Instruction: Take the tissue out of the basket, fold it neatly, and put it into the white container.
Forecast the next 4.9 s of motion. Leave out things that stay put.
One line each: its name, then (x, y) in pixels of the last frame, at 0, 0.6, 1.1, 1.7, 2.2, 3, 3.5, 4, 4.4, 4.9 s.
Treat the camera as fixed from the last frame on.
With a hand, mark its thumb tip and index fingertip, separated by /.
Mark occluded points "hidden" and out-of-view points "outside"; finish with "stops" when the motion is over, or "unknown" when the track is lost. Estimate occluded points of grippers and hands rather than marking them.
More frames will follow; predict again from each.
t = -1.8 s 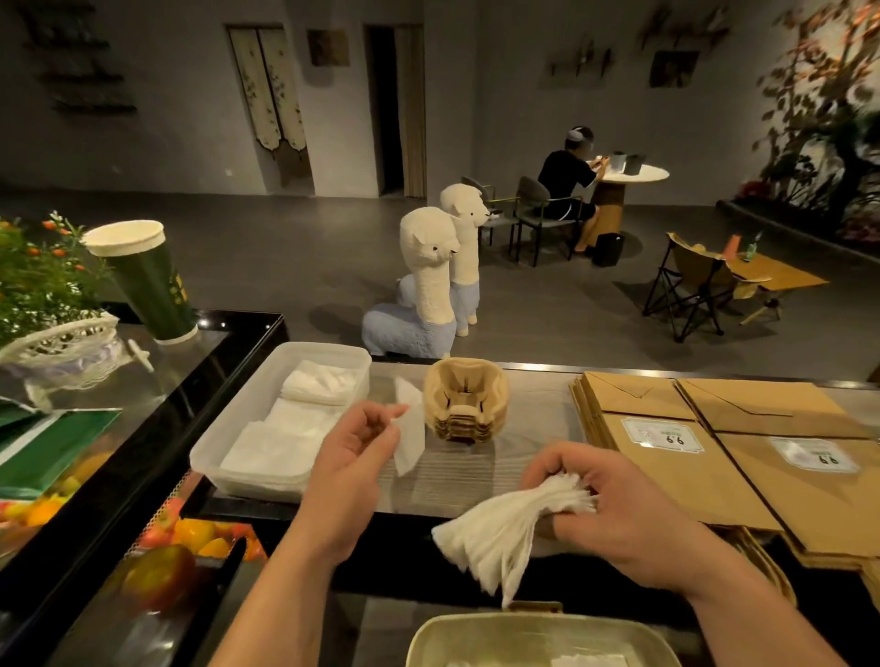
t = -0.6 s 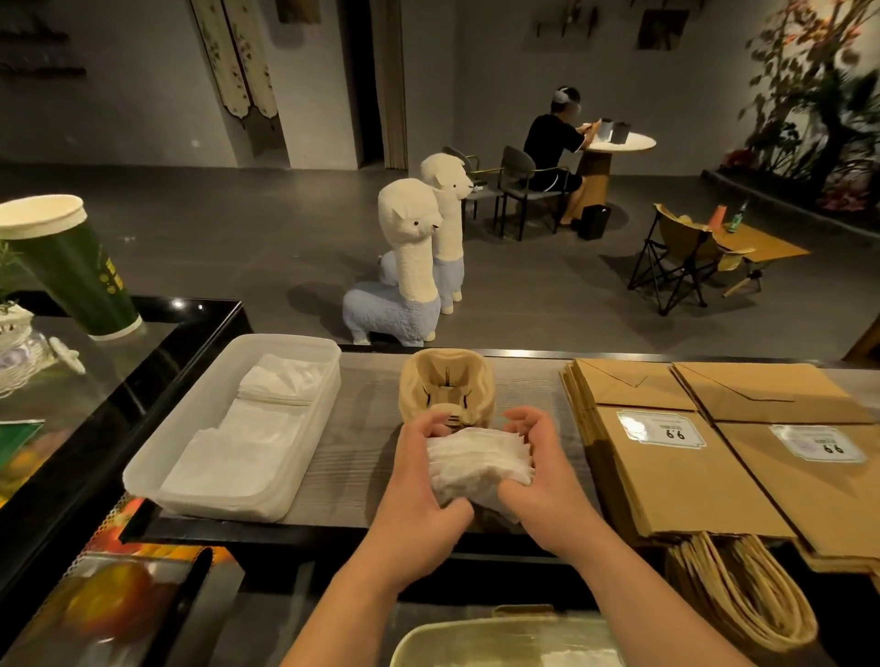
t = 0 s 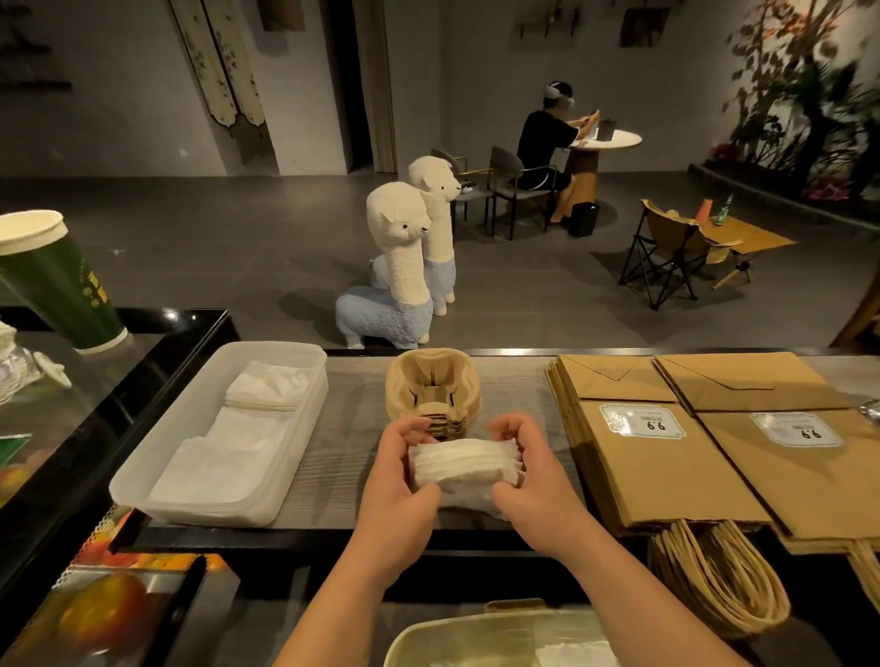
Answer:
stack of white tissues: (465, 469) (465, 464) (472, 467) (465, 495) (459, 477) (441, 503) (349, 570) (252, 385) (248, 377) (229, 397)
left hand: (431, 493)/(438, 425) (433, 434)/(437, 429) (436, 427)/(443, 425) (468, 516)/(459, 487) (431, 502)/(422, 436) (415, 507)/(414, 442) (311, 523)/(300, 470) (197, 448)/(208, 433) (243, 462)/(259, 445) (210, 471)/(239, 481)
right hand: (488, 487)/(484, 433) (486, 433)/(491, 428) (489, 470)/(494, 420) (466, 503)/(505, 440) (495, 497)/(476, 436) (463, 496)/(440, 444) (390, 560)/(312, 545) (286, 384)/(240, 369) (274, 373)/(228, 361) (256, 393)/(211, 388)

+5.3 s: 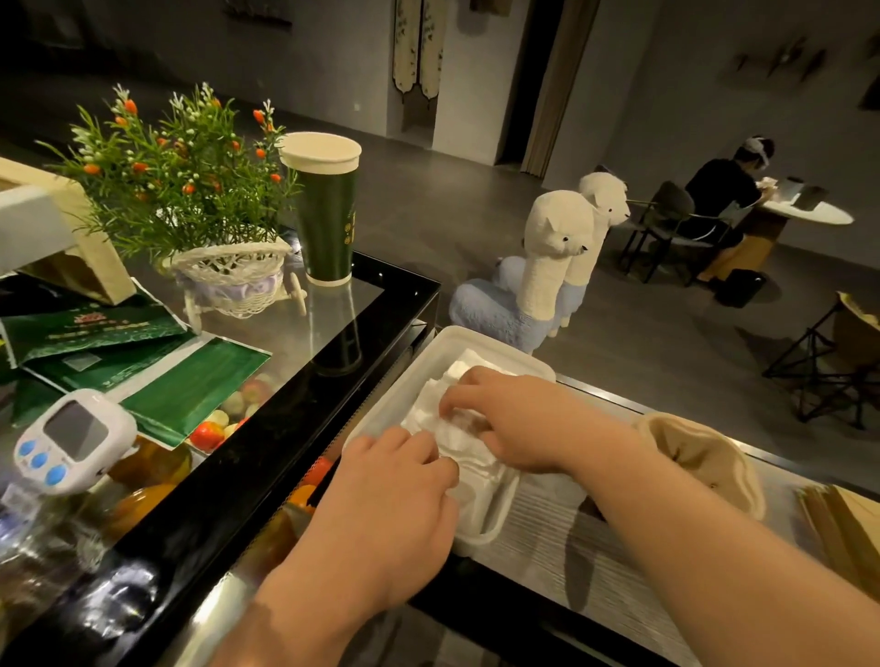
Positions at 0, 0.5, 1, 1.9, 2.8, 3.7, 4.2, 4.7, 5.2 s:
stack of white tissues: (451, 413) (449, 413) (471, 434) stops
left hand: (447, 484)/(459, 479) (456, 482)/(474, 476) outside outside outside unknown
right hand: (481, 422)/(438, 411) (472, 449)/(423, 419) outside outside outside outside outside outside outside

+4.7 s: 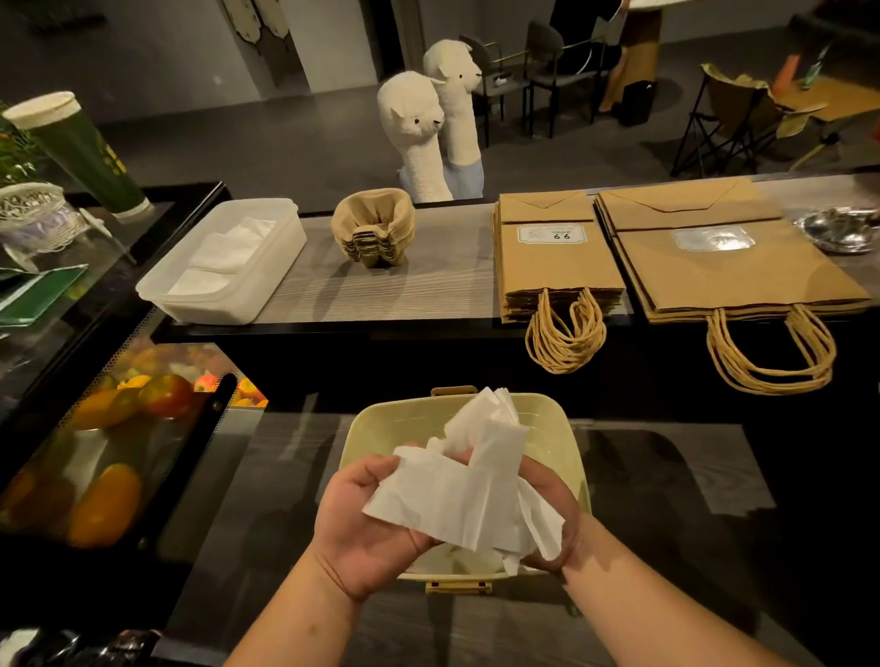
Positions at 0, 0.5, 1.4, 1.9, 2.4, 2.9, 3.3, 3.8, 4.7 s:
bunch of white tissues: (470, 488) (476, 437) (491, 426) (487, 425) (460, 448) (461, 472) (461, 458) (455, 445) (454, 448)
left hand: (416, 467)/(444, 444) (420, 418)/(421, 419) (459, 471)/(453, 482) (341, 393)/(409, 392) (408, 382)/(485, 402) (439, 434)/(480, 436) (446, 418)/(460, 418) (372, 431)/(399, 417) (410, 407)/(469, 414)
right hand: (486, 458)/(446, 463) (487, 413)/(455, 432) (495, 401)/(455, 408) (495, 405)/(466, 406) (463, 430)/(475, 399) (461, 431)/(491, 396) (458, 434)/(492, 390) (509, 401)/(475, 414) (459, 465)/(453, 423)

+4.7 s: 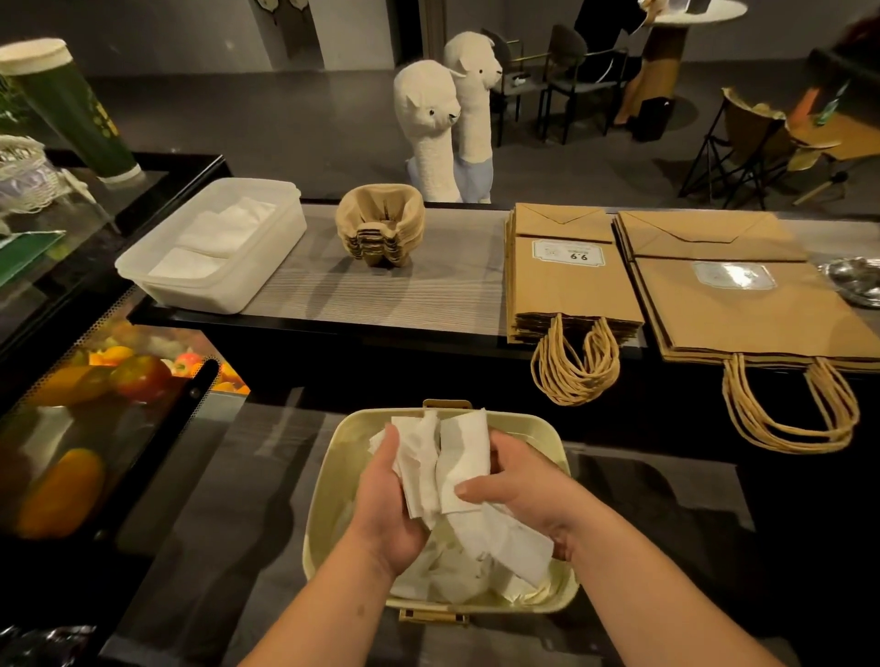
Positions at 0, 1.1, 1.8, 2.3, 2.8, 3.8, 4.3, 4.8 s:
bunch of white tissues: (447, 479) (442, 513) (443, 494) (431, 495) (442, 487) (368, 527) (353, 480) (346, 461)
left hand: (402, 424)/(463, 436) (419, 448)/(464, 467) (413, 446)/(449, 453) (425, 451)/(453, 458) (438, 479)/(424, 419) (388, 499)/(429, 504) (327, 421)/(396, 417) (312, 414)/(380, 391)
right hand: (449, 494)/(446, 445) (434, 489)/(426, 466) (482, 459)/(464, 439) (440, 511)/(453, 470) (476, 458)/(468, 456) (392, 419)/(399, 355) (436, 445)/(428, 414) (415, 427)/(411, 459)

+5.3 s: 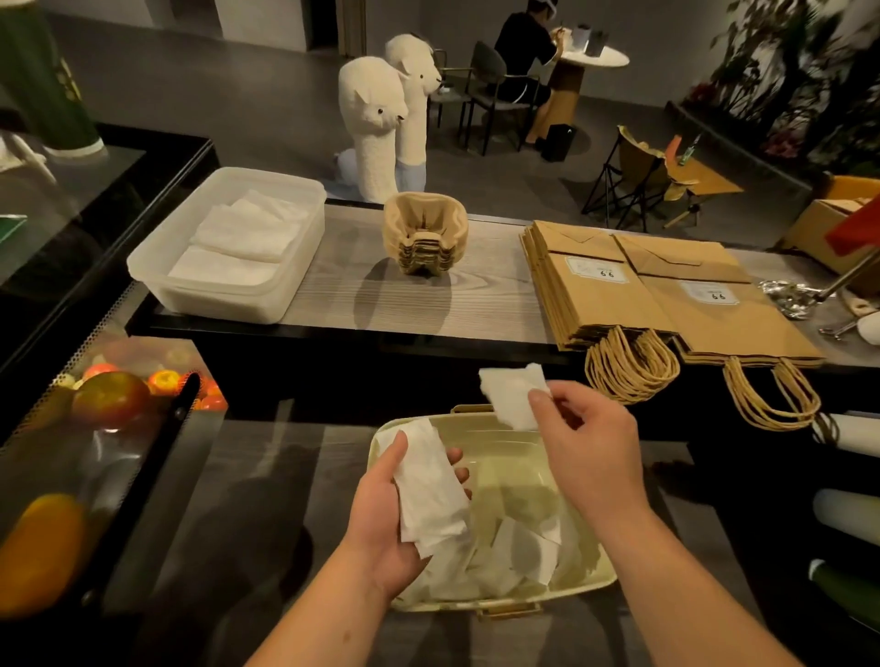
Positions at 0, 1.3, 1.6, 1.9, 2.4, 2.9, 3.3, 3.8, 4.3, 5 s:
bunch of white tissues: (428, 485) (453, 491) (457, 502) (460, 502) (467, 467) (459, 293) (459, 284) stops
left hand: (410, 434)/(465, 457) (439, 460)/(484, 460) (435, 445)/(500, 464) (439, 445)/(507, 465) (485, 495)/(515, 438) (425, 297)/(433, 276) (438, 309)/(446, 248) (450, 281)/(440, 250) (426, 249)/(428, 244) (423, 248)/(426, 238)
right hand: (535, 393)/(524, 400) (511, 434)/(494, 431) (506, 440)/(498, 422) (470, 519)/(456, 498) (491, 442)/(468, 375) (476, 299)/(478, 278) (468, 303)/(473, 258) (469, 283)/(481, 255) (483, 254)/(479, 252) (465, 303)/(483, 245)

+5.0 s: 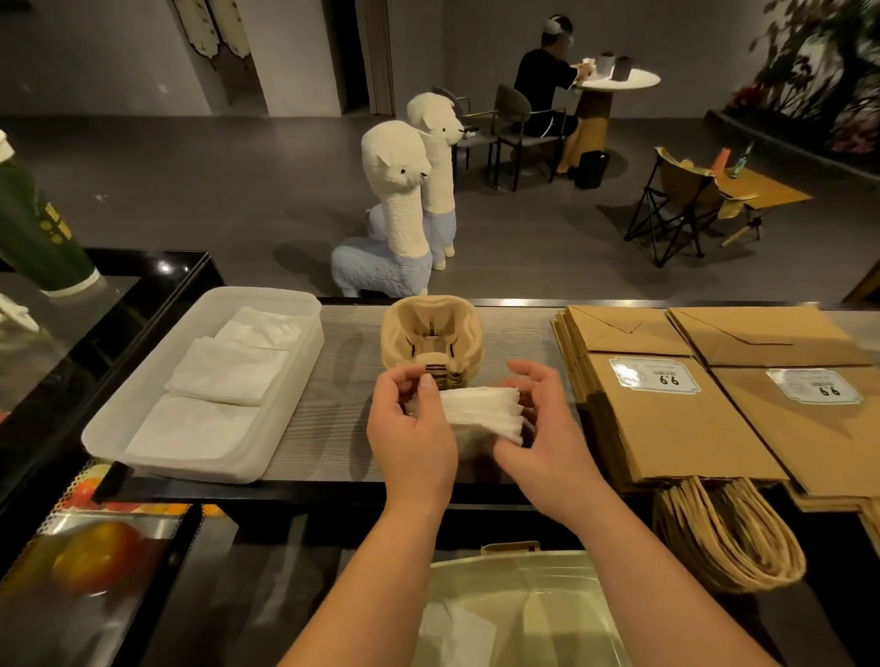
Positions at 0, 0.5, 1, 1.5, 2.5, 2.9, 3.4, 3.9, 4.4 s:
bunch of white tissues: (474, 415) (492, 433) (452, 434) (461, 423) (456, 421) (442, 452) (242, 539) (178, 389) (179, 420)
left hand: (425, 376)/(427, 367) (474, 429)/(479, 401) (427, 450)/(425, 385) (444, 442)/(442, 380) (431, 443)/(442, 385) (419, 456)/(410, 392) (212, 504)/(186, 440) (82, 458)/(44, 422) (113, 460)/(91, 422)
right hand: (483, 442)/(500, 369) (477, 404)/(509, 328) (474, 435)/(472, 384) (489, 429)/(483, 384) (457, 417)/(471, 376) (469, 436)/(441, 391) (277, 529)/(199, 476) (233, 396)/(173, 380) (223, 408)/(160, 427)

